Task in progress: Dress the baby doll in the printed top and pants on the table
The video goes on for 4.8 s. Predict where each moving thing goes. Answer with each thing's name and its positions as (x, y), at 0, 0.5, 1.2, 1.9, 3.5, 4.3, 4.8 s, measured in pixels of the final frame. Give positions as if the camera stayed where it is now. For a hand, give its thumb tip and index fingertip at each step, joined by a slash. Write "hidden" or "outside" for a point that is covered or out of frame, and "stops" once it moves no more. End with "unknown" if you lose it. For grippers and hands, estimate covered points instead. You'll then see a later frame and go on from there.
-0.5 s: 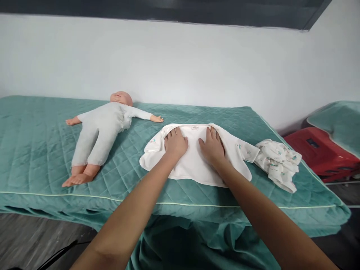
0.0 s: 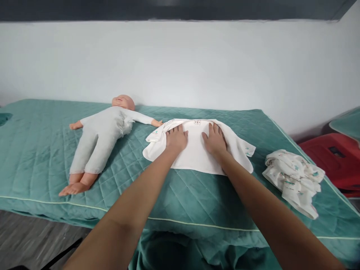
white printed baby top: (196, 147) (195, 148) (188, 147) (182, 149) (163, 146) (170, 155) (173, 149)
baby doll: (108, 126) (108, 126) (108, 126) (108, 126) (203, 132) (201, 142) (210, 140)
left hand: (186, 130)/(181, 124) (186, 133)/(180, 128) (167, 148)/(168, 140) (147, 137)/(149, 131) (196, 137)/(195, 134) (172, 131)/(169, 128) (161, 123)/(158, 125)
right hand: (204, 132)/(210, 123) (202, 136)/(208, 129) (202, 148)/(207, 139) (199, 147)/(202, 135) unknown

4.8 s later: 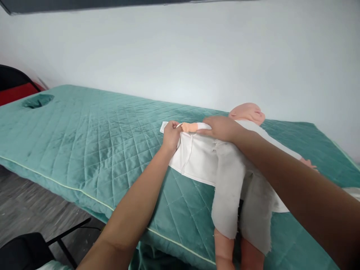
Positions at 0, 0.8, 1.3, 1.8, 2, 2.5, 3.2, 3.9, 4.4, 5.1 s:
white printed baby top: (194, 156) (199, 162) (198, 161) (267, 191) (210, 154) (259, 189) (250, 178) (261, 166) (277, 167) (229, 140)
baby doll: (243, 154) (241, 152) (243, 147) (246, 154) (264, 162) (264, 162) (233, 156) (224, 155) (221, 135) (223, 155)
left hand: (185, 124)/(180, 125) (206, 135)/(206, 137) (214, 121)/(212, 127) (247, 124)/(242, 128) (237, 116)/(233, 118) (257, 132)/(252, 132) (262, 136)/(270, 131) (258, 141)/(260, 140) (264, 145)/(261, 131) (219, 113)/(222, 113)
right hand: (197, 131)/(205, 130) (260, 128)/(259, 121) (268, 138)/(263, 131) (244, 147)/(239, 133) (244, 148)/(241, 133) (246, 147)/(242, 135) (265, 147)/(259, 145) (321, 138)/(324, 152) (319, 136)/(282, 127) (279, 156)/(266, 137)

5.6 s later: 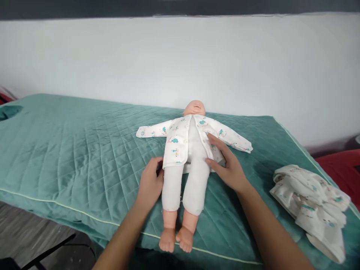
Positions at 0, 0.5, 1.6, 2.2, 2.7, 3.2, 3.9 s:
white printed baby top: (180, 141) (184, 138) (190, 145) (197, 134) stops
baby doll: (192, 149) (192, 149) (192, 149) (197, 141) stops
left hand: (165, 167)/(167, 161) (168, 171)/(170, 161) (157, 163)/(158, 160) (183, 122)/(189, 123) (153, 116)/(159, 113) (148, 118)/(152, 115) unknown
right hand: (206, 159)/(208, 141) (218, 156)/(213, 147) (228, 171)/(230, 162) (216, 124)/(210, 123) (237, 123)/(233, 123) (236, 126)/(237, 125) (248, 126)/(252, 124)

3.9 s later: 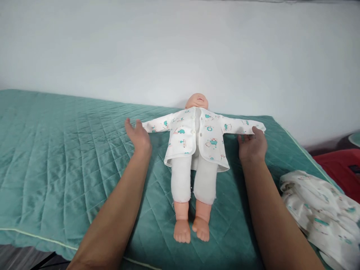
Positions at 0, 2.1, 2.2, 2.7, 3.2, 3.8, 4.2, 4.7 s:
white printed baby top: (194, 137) (164, 136) stops
white printed baby pants: (321, 212) (304, 194) (302, 199) (236, 237) (203, 230) hidden hidden hidden
right hand: (250, 128)/(254, 126) (292, 201)/(314, 207) (296, 203)/(316, 209) unknown

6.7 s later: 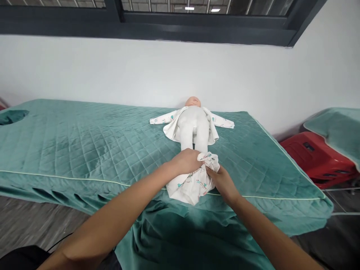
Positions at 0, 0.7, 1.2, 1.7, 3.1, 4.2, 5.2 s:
white printed baby pants: (192, 181) (198, 159) (195, 147) (189, 145) (193, 145) (195, 158) (193, 150)
left hand: (206, 160)/(204, 164) (206, 142)/(205, 140) (196, 127)/(195, 128) (188, 130)/(186, 129) (192, 137)/(191, 134) (190, 169)/(188, 166) (180, 145)/(176, 142)
right hand: (204, 164)/(203, 159) (214, 143)/(213, 144) (209, 131)/(208, 133) (198, 134)/(197, 127) (192, 128)/(191, 128) (195, 147)/(193, 147) (196, 146)/(191, 144)

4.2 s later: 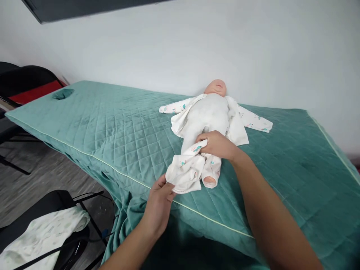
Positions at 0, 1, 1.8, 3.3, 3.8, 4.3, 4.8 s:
white printed baby pants: (192, 165) (192, 154) (195, 151) (194, 153) (197, 154) stops
left hand: (180, 178)/(181, 172) (180, 143)/(177, 139) (184, 127)/(185, 125) (180, 143)/(183, 138) (179, 117)/(181, 116) (189, 105)/(188, 111) (171, 110)/(170, 111)
right hand: (199, 149)/(197, 149) (198, 149)/(194, 145) (201, 132)/(205, 132) (194, 140)/(197, 135) (214, 127)/(214, 132) (235, 120)/(240, 123) (245, 130)/(252, 135)

